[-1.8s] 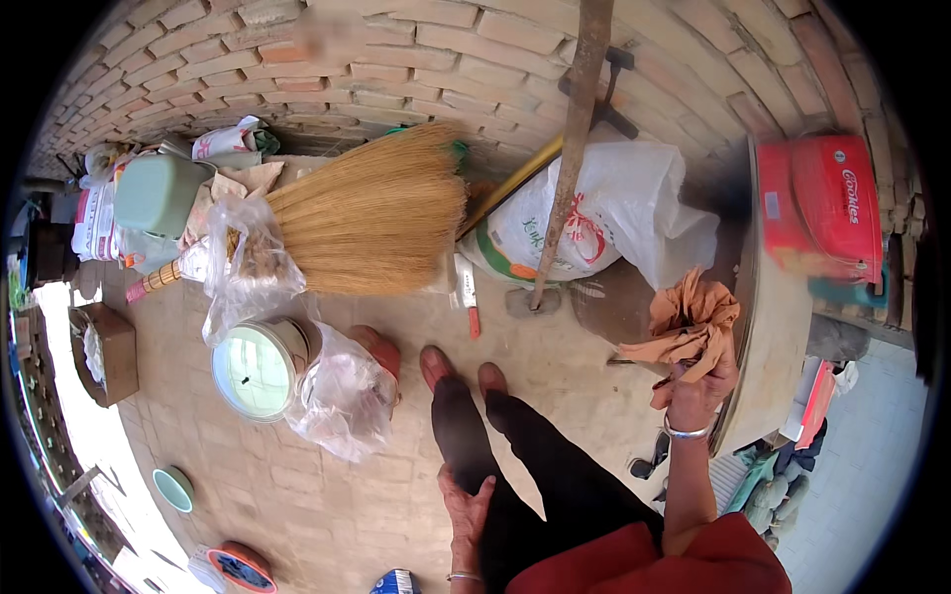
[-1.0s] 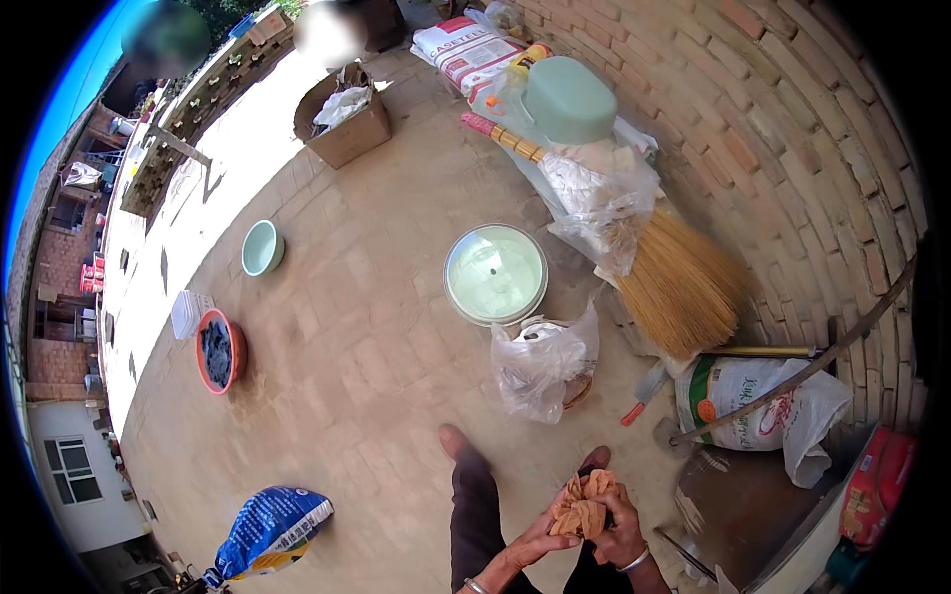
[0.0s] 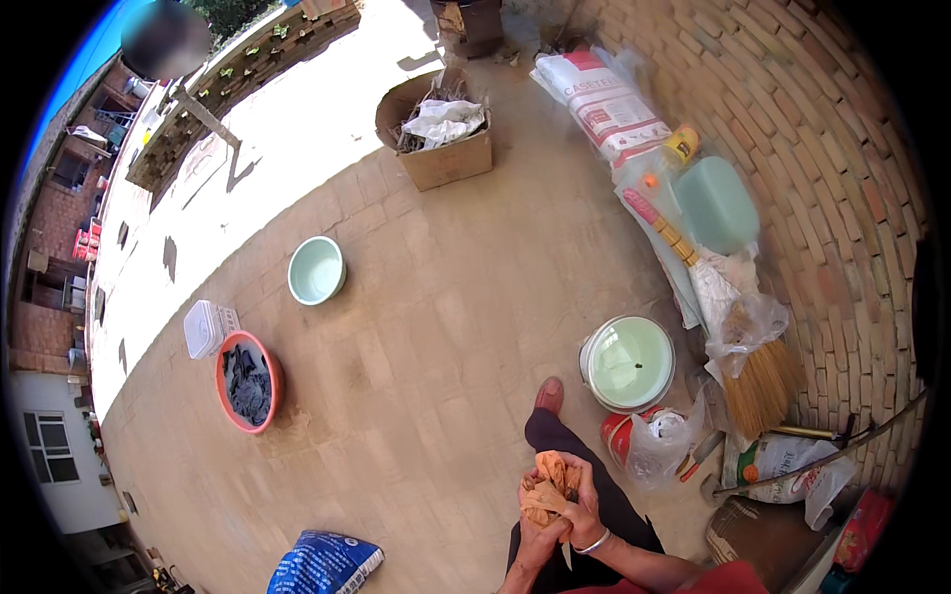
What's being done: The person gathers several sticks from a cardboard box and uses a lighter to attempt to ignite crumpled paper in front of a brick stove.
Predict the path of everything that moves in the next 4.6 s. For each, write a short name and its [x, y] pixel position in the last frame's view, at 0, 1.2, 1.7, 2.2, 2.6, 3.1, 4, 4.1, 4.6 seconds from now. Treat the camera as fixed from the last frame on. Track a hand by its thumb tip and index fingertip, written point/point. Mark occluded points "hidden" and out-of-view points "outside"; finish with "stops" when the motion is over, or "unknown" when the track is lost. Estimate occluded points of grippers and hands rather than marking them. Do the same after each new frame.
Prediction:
crumpled orange paper: [550, 487] [468, 135] [486, 86] [462, 77] [473, 91] [493, 110] [489, 114] stops
clear lighter with yellow top: hidden hidden hidden hidden [552, 106] hidden hidden hidden [525, 97]
left hand: [570, 512]/[538, 471] [482, 138]/[473, 133] [499, 82]/[482, 90] [472, 69]/[458, 84] [482, 79]/[475, 99] [495, 92]/[492, 126] [491, 100]/[483, 130] stops
right hand: [558, 497]/[564, 455] [554, 194]/[558, 189] [587, 128]/[588, 124] [560, 87]/[559, 86] [559, 111]/[558, 113] [574, 128]/[578, 131] [571, 128]/[576, 129] [569, 128]/[574, 129] [515, 90]/[516, 94]

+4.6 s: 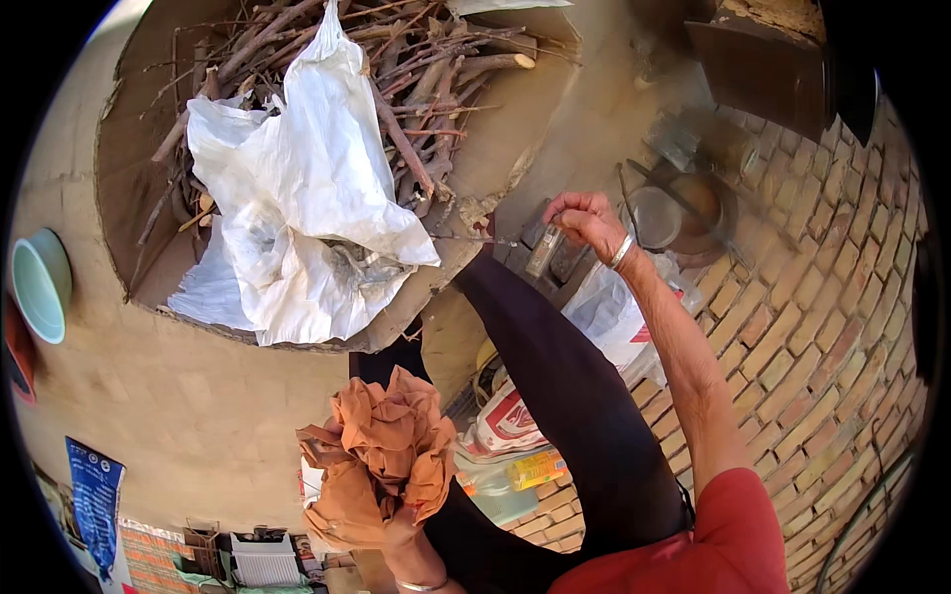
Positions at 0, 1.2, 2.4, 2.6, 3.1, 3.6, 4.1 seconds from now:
crumpled orange paper: [379, 454] [409, 527] [408, 513] [408, 500] [393, 414] [357, 376] [408, 437]
clear lighter with yellow top: [544, 249] [572, 149] [833, 229] [827, 207] [751, 157] hidden hidden
left hand: [413, 496]/[356, 427] [472, 540]/[368, 490] [457, 501]/[366, 494] [461, 491]/[361, 477] [443, 421]/[372, 359] [397, 397]/[344, 329] [460, 432]/[384, 366]
right hand: [558, 222]/[548, 224] [614, 183]/[580, 166] [862, 299]/[866, 283] [857, 271]/[861, 254] [776, 189]/[780, 163] [621, 227]/[618, 214] [707, 155]/[715, 137]

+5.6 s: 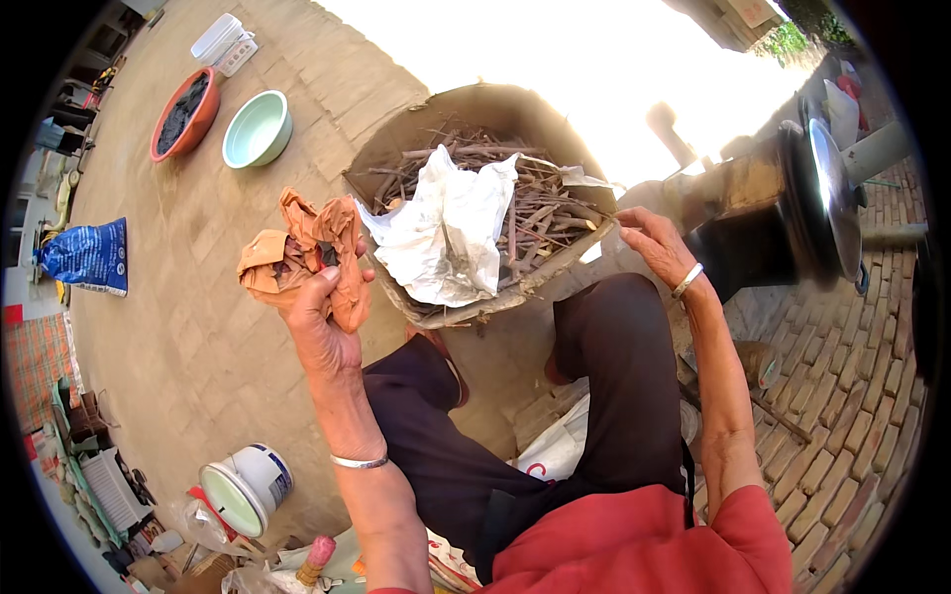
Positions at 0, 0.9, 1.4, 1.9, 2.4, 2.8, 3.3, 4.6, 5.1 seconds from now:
crumpled orange paper: [305, 255] [272, 273] [268, 284] [273, 277] [255, 342] [325, 373] [363, 363] [365, 353] [365, 353]
crumpled white plastic sack: [443, 230] [429, 221] [587, 117] [546, 160] [649, 159] [669, 197] [644, 229] stops
left hand: [330, 271]/[319, 227] [305, 286]/[288, 246] [296, 290]/[280, 254] [299, 284]/[285, 250] [274, 346]/[259, 320] [347, 373]/[323, 358] [376, 376]/[345, 364] [344, 336]/[318, 296] [451, 306]/[423, 265]
right hand: [618, 234]/[615, 219] [454, 226]/[453, 224] [612, 119]/[602, 106] [570, 149]/[555, 150] [663, 136]/[652, 129] [690, 169]/[687, 171] [621, 189]/[621, 183] [528, 221]/[521, 209] [518, 226]/[524, 219]

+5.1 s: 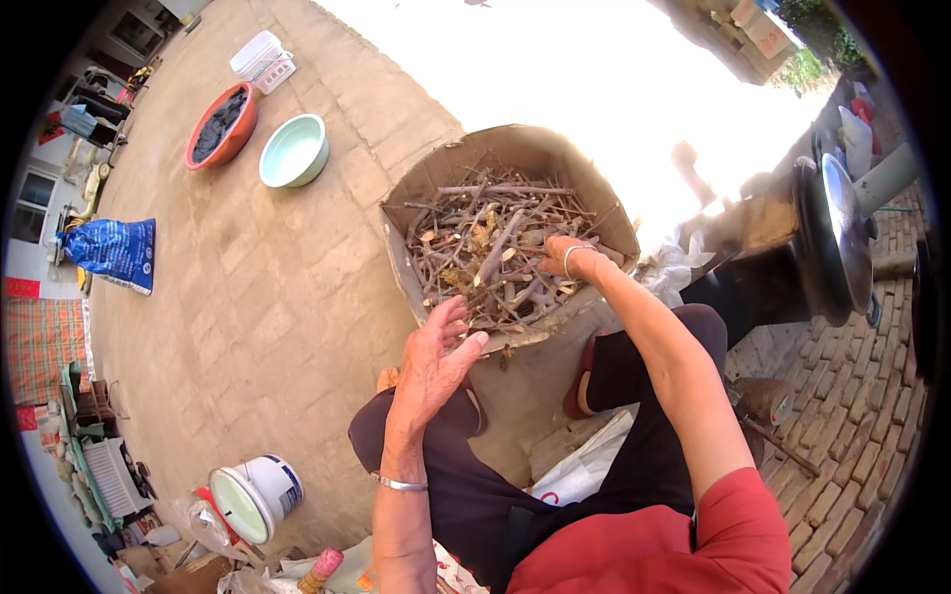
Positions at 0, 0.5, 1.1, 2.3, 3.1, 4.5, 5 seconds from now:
bundle of thin sticks: hidden [575, 250] [507, 248] [409, 290] [434, 281] [419, 289] [410, 289]
left hand: [484, 339]/[460, 299] [481, 302]/[474, 292] [534, 287]/[512, 266] [445, 284]/[461, 291] [477, 287]/[488, 296] [461, 279]/[472, 290] [458, 286]/[468, 296]
right hand: [547, 265]/[554, 258] [612, 256]/[612, 253] [547, 294]/[561, 293] [596, 206]/[600, 200] [622, 228]/[623, 226] [594, 259]/[595, 252] [548, 210]/[551, 207]

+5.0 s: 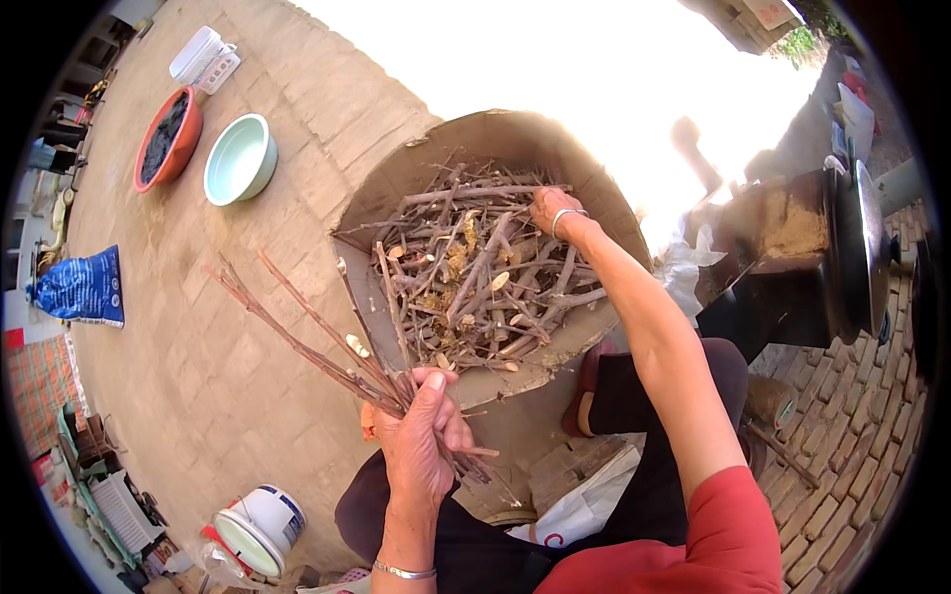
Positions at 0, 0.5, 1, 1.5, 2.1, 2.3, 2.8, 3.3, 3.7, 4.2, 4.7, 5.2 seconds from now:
bundle of thin sticks: [369, 382] [364, 386] [400, 359] [416, 353] [360, 394] [385, 371] [367, 381] [379, 367] [382, 366] [385, 367] [389, 366] [404, 361]
left hand: [431, 372]/[445, 378] [418, 368]/[442, 372] [453, 355]/[476, 352] [473, 363]/[486, 342] [396, 380]/[401, 369] [415, 368]/[422, 360] [415, 374]/[423, 368] [429, 367]/[439, 363] [434, 365]/[442, 364] [434, 366]/[444, 364] [435, 359]/[445, 356] [462, 357]/[456, 368]
right hand: [535, 209]/[536, 203] [563, 204]/[561, 199] [657, 222]/[655, 229] [494, 412]/[484, 378] [586, 244]/[585, 235] [582, 233]/[578, 221] [566, 252]/[554, 241] [570, 262]/[561, 250] [589, 213]/[587, 212] [552, 220]/[553, 218] [577, 209]/[584, 221] [561, 301]/[561, 288]

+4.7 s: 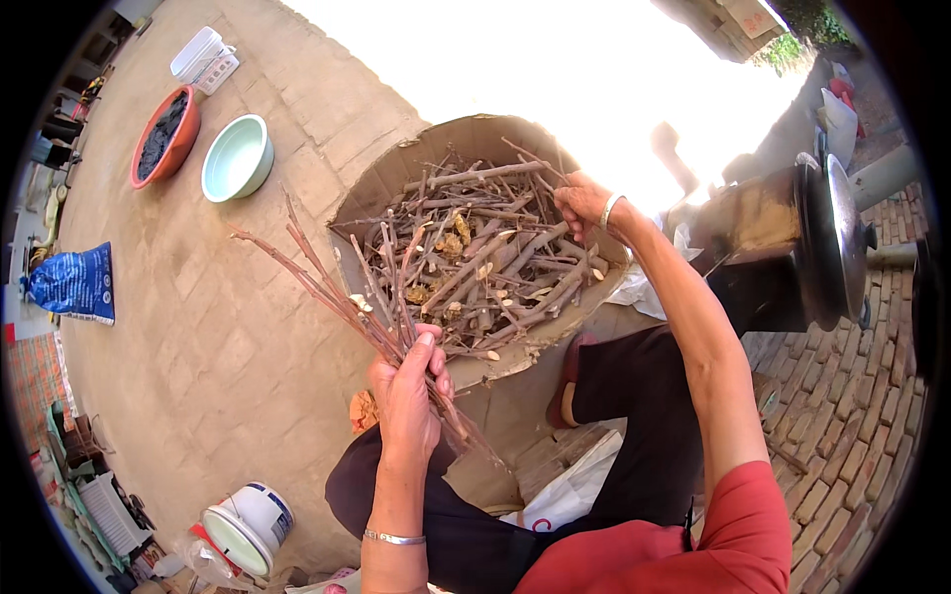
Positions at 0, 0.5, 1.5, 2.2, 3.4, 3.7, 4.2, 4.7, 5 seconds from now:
bundle of thin sticks: [383, 339] [397, 336] [347, 377] [350, 360] [422, 310] [457, 287] [442, 289] [407, 308] [376, 319]
left hand: [426, 332]/[435, 331] [451, 331]/[446, 344] [382, 369]/[402, 391] [388, 356]/[407, 382] [467, 318]/[470, 331] [502, 322]/[477, 299] [489, 318]/[482, 302] [450, 313]/[445, 303] [411, 320]/[412, 317]
right hand: [558, 205]/[564, 216] [542, 285]/[542, 273] [490, 177]/[499, 154] [476, 182]/[474, 172] [503, 234]/[501, 244] [493, 246]/[485, 244] [491, 254]/[468, 235] [516, 215]/[504, 207] [556, 186]/[544, 187]

